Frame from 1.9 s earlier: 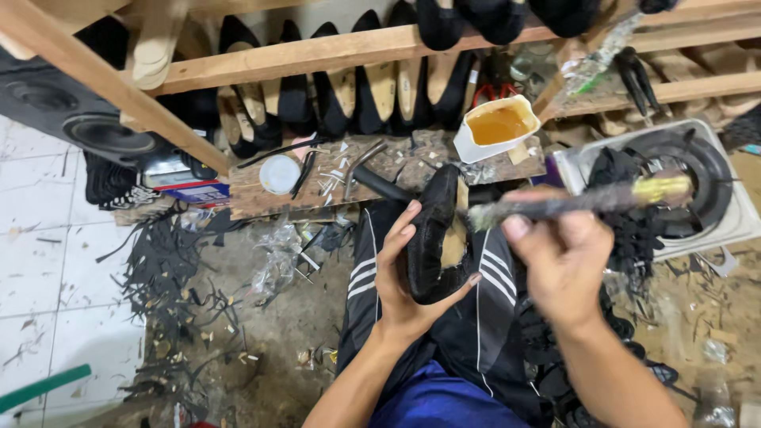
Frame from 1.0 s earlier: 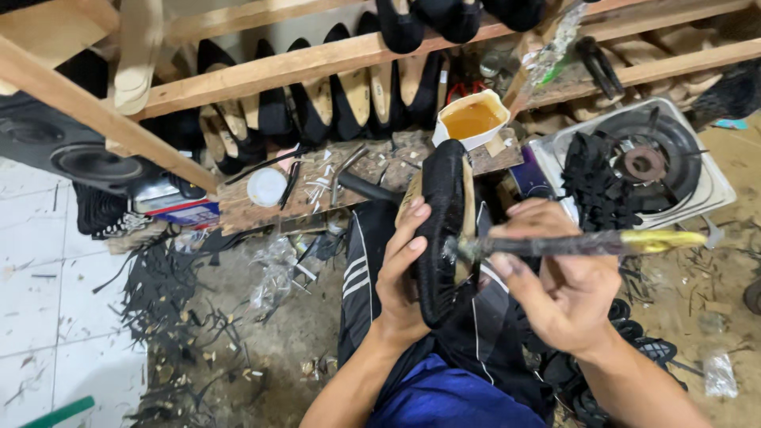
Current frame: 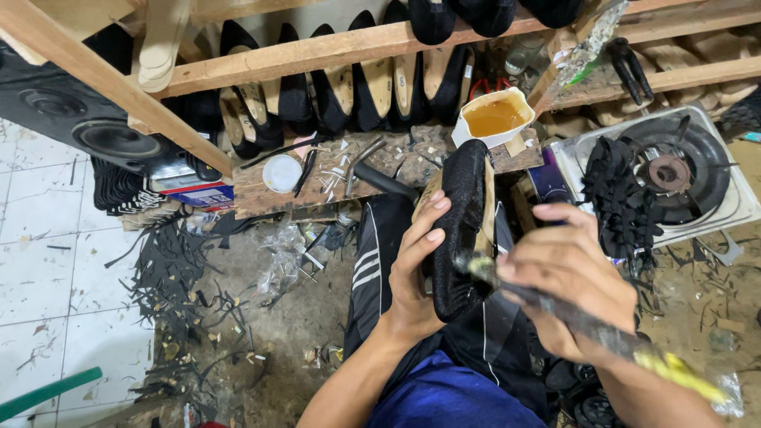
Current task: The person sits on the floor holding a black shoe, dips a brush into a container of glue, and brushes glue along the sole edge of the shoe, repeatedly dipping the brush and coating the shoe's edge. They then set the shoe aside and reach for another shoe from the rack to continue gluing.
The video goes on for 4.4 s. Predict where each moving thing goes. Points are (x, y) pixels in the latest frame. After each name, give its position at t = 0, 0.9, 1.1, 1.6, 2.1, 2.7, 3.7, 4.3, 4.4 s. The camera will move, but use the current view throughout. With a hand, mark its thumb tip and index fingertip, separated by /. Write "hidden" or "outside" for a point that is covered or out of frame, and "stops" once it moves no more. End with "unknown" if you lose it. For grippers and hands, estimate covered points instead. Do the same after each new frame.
black shoe on a last: (461, 231) (457, 233) (458, 233) (461, 233) (477, 236) (465, 247) (393, 242) (423, 254) (436, 245)
glue brush with yellow-tipped handle: (585, 323) (558, 353) (570, 344) (576, 344) (559, 226) (549, 258) (516, 110) (533, 135) (571, 125)
left hand: (491, 276)/(440, 236) (488, 282)/(435, 234) (489, 282)/(436, 234) (491, 283)/(440, 231) (508, 279)/(452, 229) (496, 293)/(437, 240) (425, 277)/(356, 229) (458, 287)/(397, 238) (472, 282)/(414, 237)
right hand: (505, 281)/(510, 267) (491, 306)/(488, 290) (490, 294)/(491, 282) (507, 297)/(504, 278) (527, 239)/(528, 217) (532, 264)/(520, 241) (512, 133)/(520, 124) (519, 150)/(526, 145) (540, 153)/(537, 142)

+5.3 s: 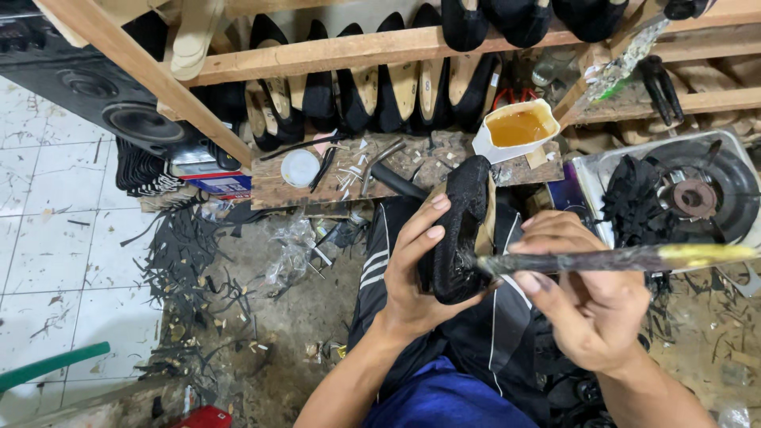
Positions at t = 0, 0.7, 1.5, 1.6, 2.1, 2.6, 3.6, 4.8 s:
glue brush with yellow-tipped handle: (612, 259) (602, 288) (600, 315) (600, 327) (600, 316) (596, 347) (587, 358) (568, 338)
left hand: (498, 283)/(443, 231) (494, 291)/(441, 231) (494, 300)/(444, 234) (493, 300)/(443, 232) (493, 297)/(443, 228) (492, 298)/(444, 227) (489, 301)/(443, 228) (479, 298)/(433, 218)
right hand: (516, 275)/(524, 249) (525, 279)/(525, 259) (522, 281)/(518, 271) (520, 285)/(513, 275) (513, 280)/(516, 268) (520, 300)/(515, 290) (516, 311)/(501, 290) (499, 293)/(486, 275)

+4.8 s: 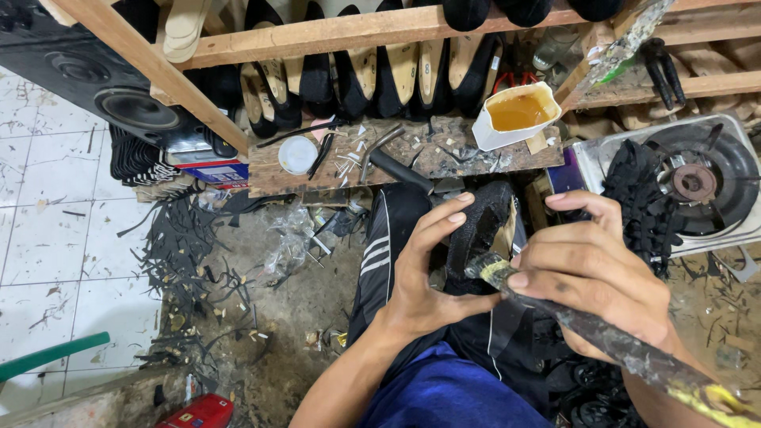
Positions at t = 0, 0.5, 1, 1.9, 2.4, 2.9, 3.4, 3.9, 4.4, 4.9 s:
black shoe on a last: (480, 237) (480, 239) (480, 248) (487, 274) (494, 283) (491, 285) (485, 281) (485, 284) (481, 288) (453, 262)
glue brush with yellow-tipped handle: (609, 340) (587, 336) (590, 334) (572, 323) (580, 318) (562, 323) (561, 322) (564, 322) (564, 334) (569, 278)
left hand: (503, 297)/(460, 218) (502, 303)/(463, 215) (506, 306)/(467, 217) (502, 318)/(482, 218) (500, 319)/(484, 219) (492, 318)/(479, 217) (485, 311)/(473, 212) (481, 312)/(473, 219) (478, 314)/(469, 215) (466, 310)/(445, 206)
right hand: (536, 295)/(520, 277) (524, 295)/(519, 271) (521, 277)/(519, 268) (528, 280)/(518, 255) (529, 271)/(522, 248) (523, 285)/(508, 257) (517, 285)/(504, 263) (522, 281)/(510, 256) (514, 293)/(500, 268) (511, 271)/(500, 257)

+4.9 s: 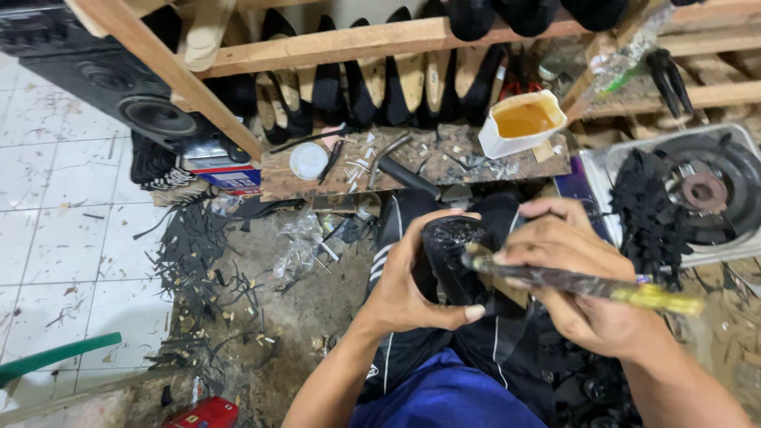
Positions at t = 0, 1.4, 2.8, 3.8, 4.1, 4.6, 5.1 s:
black shoe on a last: (466, 266) (406, 247) (394, 222) (422, 290) (412, 287) (398, 282) (416, 278)
glue brush with yellow-tipped handle: (579, 282) (473, 233) (472, 207) (490, 204) (569, 144) (548, 97) (541, 94)
left hand: (479, 313)/(459, 213) (421, 292)/(400, 231) (405, 256)/(376, 189) (379, 297)/(421, 244) (359, 265)/(417, 230) (341, 251)/(361, 237) (359, 259)/(385, 239)
right hand: (522, 275)/(512, 262) (440, 270)/(435, 254) (433, 243)/(424, 230) (470, 228)/(460, 157) (544, 156)/(536, 118) (533, 116)/(542, 111) (528, 119)/(534, 117)

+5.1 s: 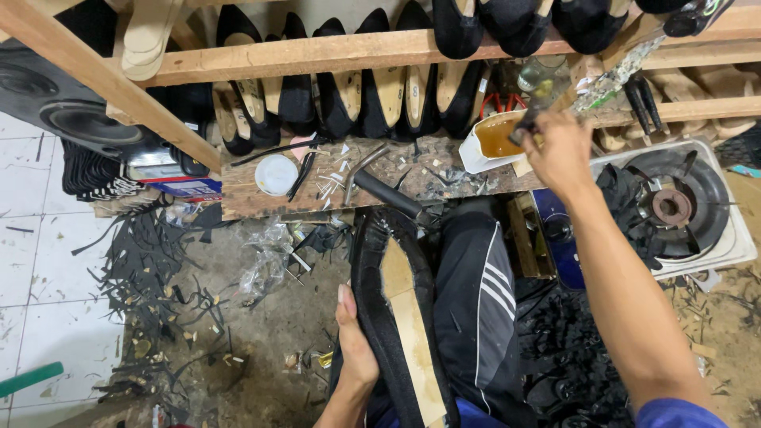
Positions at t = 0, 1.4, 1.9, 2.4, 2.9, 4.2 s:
black shoe on a last: (401, 319) (460, 398) (459, 398) (461, 413) outside outside
glue brush with yellow-tipped handle: (533, 115) (633, 395) (607, 404) outside outside outside
left hand: (337, 301)/(365, 273) (430, 392)/(431, 281) (429, 382)/(433, 280) (434, 392)/(438, 288) outside/(469, 364) (559, 407)/(573, 350)
right hand: (518, 141)/(524, 138) (519, 346)/(532, 329) (529, 349)/(524, 336) (540, 368)/(538, 358) outside outside

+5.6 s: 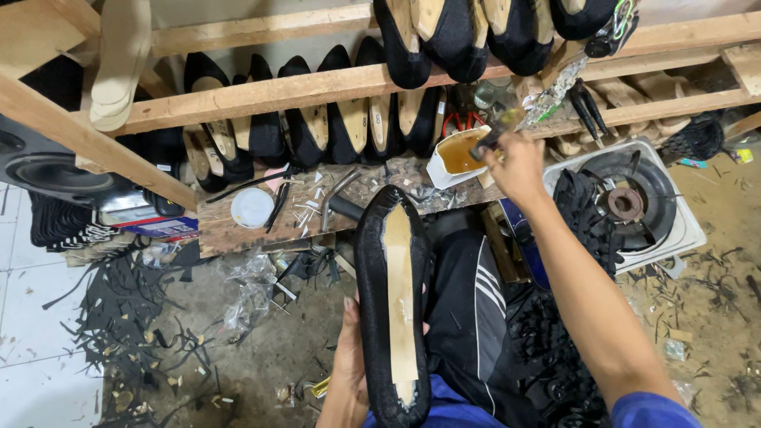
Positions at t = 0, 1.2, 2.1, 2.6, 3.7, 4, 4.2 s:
black shoe on a last: (394, 306) (445, 318) (452, 340) (452, 342) (446, 348) (428, 334) (408, 328)
glue brush with yellow-tipped handle: (497, 133) (603, 292) (626, 360) (615, 411) (579, 396) (592, 248) (512, 143)
left hand: (347, 301)/(390, 280) (424, 341)/(416, 271) (430, 368)/(426, 286) (428, 364)/(427, 288) (417, 356)/(426, 293) (394, 339)/(404, 288) (368, 348)/(392, 292)
right hand: (482, 153)/(487, 151) (514, 281)/(520, 258) (543, 309)/(539, 302) (525, 336)/(515, 321) (494, 334)/(495, 327) (526, 246)/(516, 237) (489, 162)/(491, 155)

